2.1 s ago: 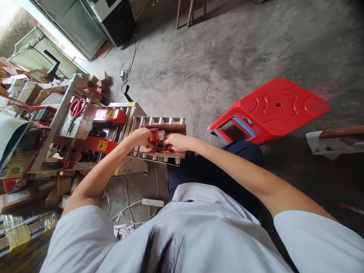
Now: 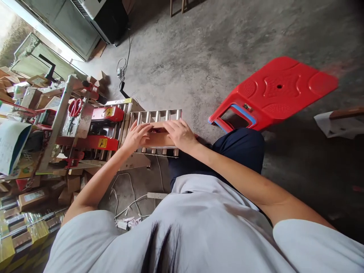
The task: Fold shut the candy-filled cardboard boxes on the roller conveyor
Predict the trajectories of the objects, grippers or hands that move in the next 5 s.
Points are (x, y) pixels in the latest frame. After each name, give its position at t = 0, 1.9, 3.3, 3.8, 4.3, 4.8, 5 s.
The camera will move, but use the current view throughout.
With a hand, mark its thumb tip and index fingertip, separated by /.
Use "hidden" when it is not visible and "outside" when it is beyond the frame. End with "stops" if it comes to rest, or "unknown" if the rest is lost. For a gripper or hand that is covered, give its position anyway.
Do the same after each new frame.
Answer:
candy-filled brown cardboard box: hidden hidden (150, 136) (150, 129) (152, 129) stops
left hand: (149, 137)/(153, 127) (197, 123)/(192, 111) (132, 131)/(136, 130) (136, 133)/(132, 131) (141, 138)/(148, 132) (145, 134)/(143, 128) (141, 129)/(138, 121)

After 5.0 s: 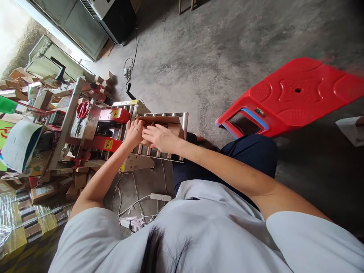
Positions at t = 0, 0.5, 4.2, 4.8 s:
left hand: (146, 133)/(144, 124) (153, 134)/(148, 114) unknown
right hand: (151, 143)/(145, 136) (149, 137)/(157, 137) (178, 137)/(180, 144) (158, 143)/(153, 144)

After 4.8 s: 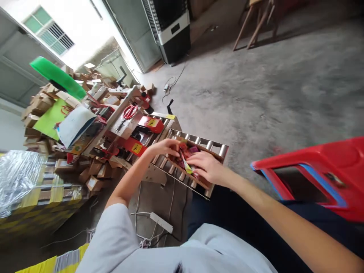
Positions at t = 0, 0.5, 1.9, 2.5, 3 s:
left hand: (180, 156)/(176, 151) (179, 171)/(182, 154) (192, 163)/(190, 159) (191, 156)/(194, 154) (183, 155)/(184, 147)
right hand: (194, 166)/(187, 164) (191, 168)/(186, 167) (196, 156)/(196, 144) (195, 156)/(196, 144) (187, 178)/(192, 156)

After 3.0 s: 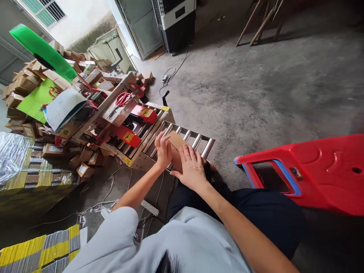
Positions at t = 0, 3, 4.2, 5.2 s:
left hand: (172, 146)/(173, 139) (143, 154)/(148, 144) (169, 161)/(172, 146) (198, 170)/(192, 148)
right hand: (174, 167)/(180, 148) (160, 166)/(155, 169) (172, 151)/(169, 149) (185, 167)/(197, 151)

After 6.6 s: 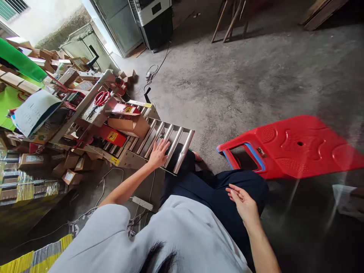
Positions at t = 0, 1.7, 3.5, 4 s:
left hand: (166, 154)/(168, 142) (200, 155)/(202, 145) (140, 137)/(140, 136) (155, 144)/(154, 144)

